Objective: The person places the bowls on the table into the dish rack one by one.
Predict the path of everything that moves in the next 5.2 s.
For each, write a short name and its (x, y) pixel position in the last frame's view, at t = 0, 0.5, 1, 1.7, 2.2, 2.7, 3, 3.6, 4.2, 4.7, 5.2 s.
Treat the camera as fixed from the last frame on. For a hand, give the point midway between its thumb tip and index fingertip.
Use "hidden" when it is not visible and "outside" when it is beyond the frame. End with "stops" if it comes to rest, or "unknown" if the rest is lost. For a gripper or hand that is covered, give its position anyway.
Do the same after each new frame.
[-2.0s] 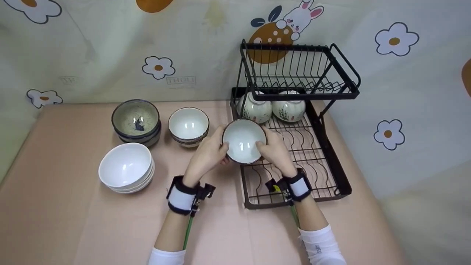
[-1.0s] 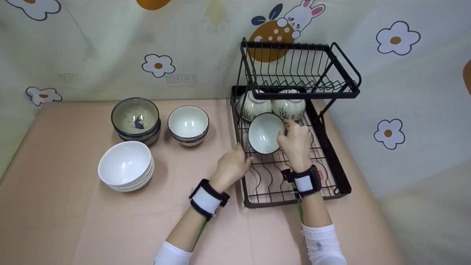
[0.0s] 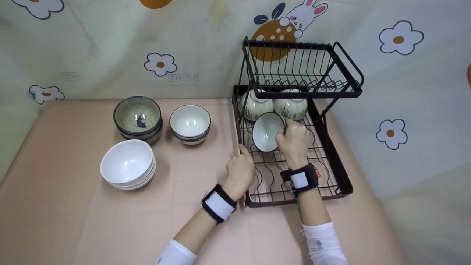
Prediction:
pale blue dark-rimmed bowl: (268, 132) (267, 135) (260, 134) (250, 132) (250, 132) (255, 133) (259, 131) stops
left hand: (241, 157) (241, 157) (241, 158) (241, 156) (241, 156) (241, 156) (241, 156) (196, 133) (176, 135) (175, 132) (173, 129)
right hand: (281, 126) (281, 131) (273, 129) (261, 124) (254, 124) (261, 134) (257, 148) (243, 164) stops

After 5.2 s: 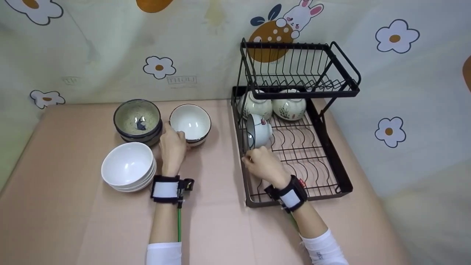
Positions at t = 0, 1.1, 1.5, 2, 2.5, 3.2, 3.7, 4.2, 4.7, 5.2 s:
white dark-rimmed patterned bowl: (190, 123) (230, 136) (242, 142) (252, 142) (278, 132) (293, 128) (295, 128) (293, 129) (286, 130) (275, 128)
left hand: (172, 131) (210, 134) (222, 137) (233, 138) (235, 143) (240, 153) (242, 161) (241, 160) stops
right hand: (242, 164) (244, 144) (254, 141) (265, 138) (293, 130) (311, 127) (313, 126) (309, 127) (300, 131) (285, 122)

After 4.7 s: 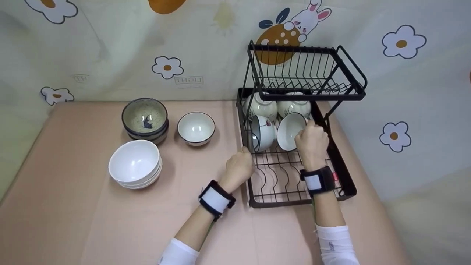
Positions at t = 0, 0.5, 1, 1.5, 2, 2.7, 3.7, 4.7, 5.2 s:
white dark-rimmed patterned bowl: (291, 132) (280, 129) (275, 126) (274, 124) (274, 122) (274, 123) (280, 130) stops
left hand: (244, 159) (244, 158) (245, 159) (244, 158) (245, 159) (244, 157) (234, 147) (179, 138) (181, 139)
right hand: (305, 133) (290, 124) (283, 122) (281, 125) (277, 124) (274, 124) (256, 144) (248, 180) (247, 180)

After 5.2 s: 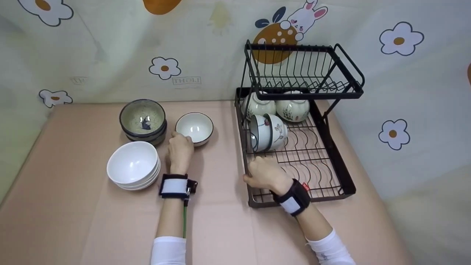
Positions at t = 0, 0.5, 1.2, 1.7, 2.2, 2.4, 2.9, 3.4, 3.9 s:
cream dark-rimmed floral bowl: (194, 129) (194, 130) (207, 127) (223, 130) (239, 141) (244, 145) (249, 146) (254, 147) (266, 140)
left hand: (179, 140) (179, 140) (188, 135) (203, 133) (220, 139) (225, 142) (230, 142) (234, 143) (242, 137)
right hand: (246, 179) (247, 180) (249, 161) (256, 149) (256, 147) (259, 147) (265, 147) (268, 144) (282, 132)

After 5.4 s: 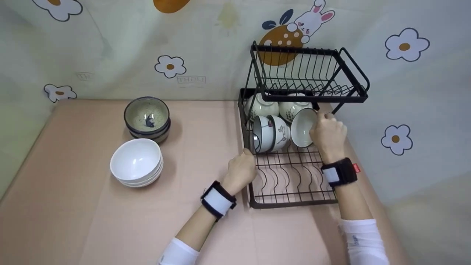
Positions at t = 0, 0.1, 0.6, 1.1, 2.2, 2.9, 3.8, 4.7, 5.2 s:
cream dark-rimmed floral bowl: (304, 127) (300, 128) (290, 127) (286, 124) (289, 125) (292, 133) stops
left hand: (246, 160) (245, 160) (246, 160) (246, 160) (247, 161) (246, 160) (225, 152) (122, 151) (116, 177)
right hand: (318, 118) (314, 117) (297, 121) (291, 122) (280, 132) (255, 164) (247, 173) stops

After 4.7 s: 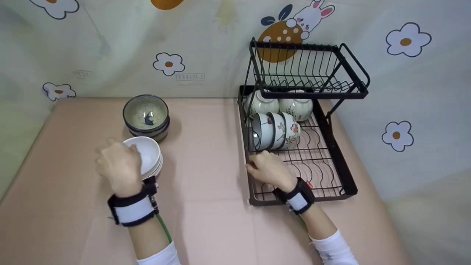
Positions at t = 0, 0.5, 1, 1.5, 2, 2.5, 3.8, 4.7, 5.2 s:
plain white bowl: (143, 155) (135, 158) (134, 157) (127, 154) (146, 140) (186, 138) (241, 141) (276, 133) (310, 122)
left hand: (122, 149) (116, 175) (114, 180) (108, 177) (119, 156) (158, 143) (216, 142) (244, 144) (247, 157)
right hand: (248, 170) (248, 170) (248, 171) (248, 170) (248, 170) (246, 162) (253, 148) (291, 129) (327, 123)

